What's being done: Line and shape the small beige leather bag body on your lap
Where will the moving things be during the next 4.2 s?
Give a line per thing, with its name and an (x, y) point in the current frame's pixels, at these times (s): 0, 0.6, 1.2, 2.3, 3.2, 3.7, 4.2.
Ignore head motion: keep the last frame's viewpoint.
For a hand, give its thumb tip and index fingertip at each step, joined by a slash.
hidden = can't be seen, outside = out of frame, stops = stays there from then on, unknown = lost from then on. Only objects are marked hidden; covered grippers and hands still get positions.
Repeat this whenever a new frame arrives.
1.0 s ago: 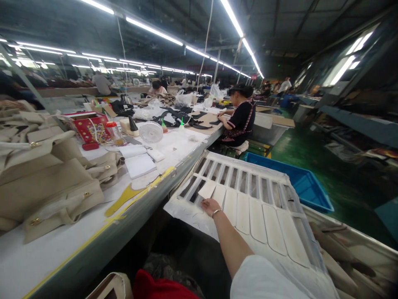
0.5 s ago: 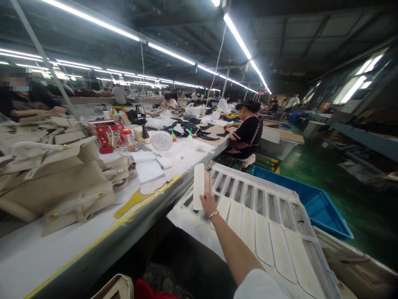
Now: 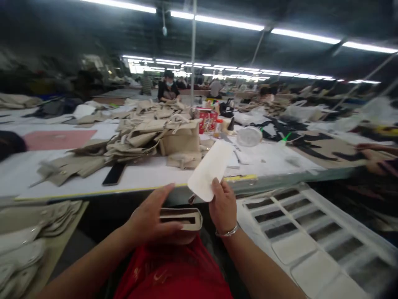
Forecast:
white rounded base liner panel: (210, 170) (159, 192) (160, 192) (152, 216) (154, 221) (169, 218) (176, 215)
small beige leather bag body: (177, 227) (154, 239) (153, 236) (155, 232) (159, 228) (168, 226) (172, 223)
left hand: (182, 211)/(181, 187) (145, 203)/(154, 191) (136, 205)/(148, 194) (130, 225)/(132, 211) (138, 218)/(140, 202) (136, 221)/(143, 221) (166, 224)/(167, 209)
right hand: (214, 179)/(207, 177) (179, 214)/(177, 181) (173, 217)/(174, 185) (166, 227)/(158, 208) (165, 233)/(162, 211) (194, 189)/(189, 190) (187, 212)/(179, 214)

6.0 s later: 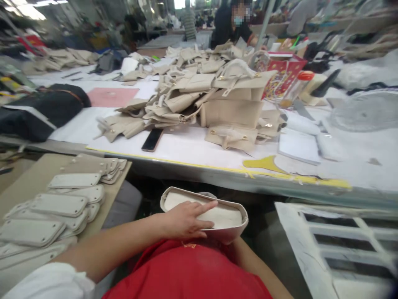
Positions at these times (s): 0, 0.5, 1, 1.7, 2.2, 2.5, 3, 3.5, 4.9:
white rounded base liner panel: (205, 213) (202, 210) (200, 210) (197, 212) (196, 212) (194, 212) (200, 214) (197, 212) (193, 213)
small beige leather bag body: (205, 220) (203, 220) (199, 217) (197, 216) (195, 218) (194, 218) (199, 220) (197, 220) (192, 219)
left hand: (203, 241)/(212, 227) (163, 199)/(161, 207) (165, 199)/(161, 204) (166, 196)/(162, 201) (167, 190)/(159, 202) (162, 196)/(159, 202) (166, 198)/(162, 204) (163, 195)/(160, 203) (222, 257)/(226, 241)

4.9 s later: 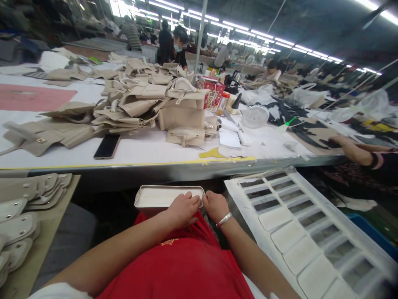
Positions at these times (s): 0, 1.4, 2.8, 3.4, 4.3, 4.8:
white rounded base liner panel: (169, 198) (167, 197) (170, 196) (171, 195) (178, 200) (177, 199)
small beige leather bag body: (169, 203) (168, 199) (171, 198) (171, 199) (178, 203) (176, 200)
left hand: (197, 220)/(198, 209) (199, 216)/(200, 200) (143, 191)/(134, 194) (161, 185)/(163, 177) (181, 188)/(186, 190) (178, 189)/(184, 192)
right hand: (204, 195)/(206, 201) (202, 192)/(206, 200) (195, 195)/(204, 198) (198, 189)/(200, 185) (197, 191)/(197, 192) (190, 187)/(193, 187)

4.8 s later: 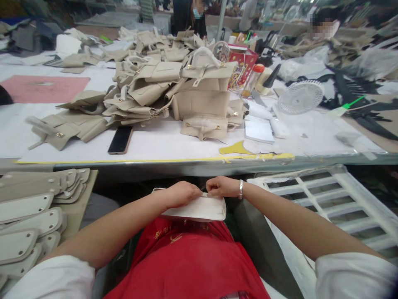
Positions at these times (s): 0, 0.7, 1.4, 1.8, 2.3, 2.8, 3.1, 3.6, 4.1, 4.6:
white rounded base liner panel: (193, 208) (187, 205) (187, 205) (183, 207) (186, 207) (185, 206) (186, 206) (185, 205) (184, 204) (182, 200)
small beige leather bag body: (192, 210) (187, 207) (187, 209) (183, 212) (186, 210) (185, 210) (186, 210) (184, 209) (184, 208) (182, 203)
left hand: (194, 197)/(201, 199) (164, 195)/(173, 194) (154, 195)/(159, 195) (190, 224)/(194, 219) (190, 221)/(192, 220) (191, 220)/(193, 220) (192, 215)/(190, 217) (192, 216)/(187, 218) (189, 213)/(187, 216) (188, 210)/(184, 214)
right hand: (208, 196)/(212, 195) (178, 194)/(183, 189) (200, 195)/(206, 192) (211, 224)/(210, 219) (213, 225)/(210, 225) (212, 221)/(211, 224) (213, 219)/(213, 212) (212, 218)/(222, 223) (208, 217)/(200, 227) (195, 212)/(187, 218)

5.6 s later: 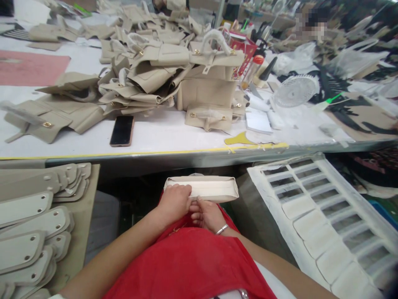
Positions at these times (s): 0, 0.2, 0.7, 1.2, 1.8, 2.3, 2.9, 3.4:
white rounded base liner panel: (202, 189) (203, 188) (201, 191) (213, 195) (201, 194) (204, 193) (209, 193) (208, 196)
small beige leather bag body: (202, 192) (203, 190) (201, 193) (211, 199) (203, 197) (206, 196) stops
yellow plastic scraper: (238, 139) (238, 139) (238, 139) (238, 139) (232, 143) (225, 146) (245, 151) (234, 190)
left hand: (190, 196)/(187, 197) (182, 195)/(179, 198) (174, 197)/(172, 201) (185, 203)/(192, 187) (228, 209)/(225, 182) (234, 209)/(227, 182) (247, 197)/(235, 187) (237, 165)/(232, 174)
right hand: (197, 196)/(191, 202) (195, 194)/(189, 201) (178, 199)/(172, 206) (207, 201)/(204, 213) (240, 133)/(251, 132) (232, 150)/(237, 141) (253, 157)/(251, 157) (238, 176)/(240, 184)

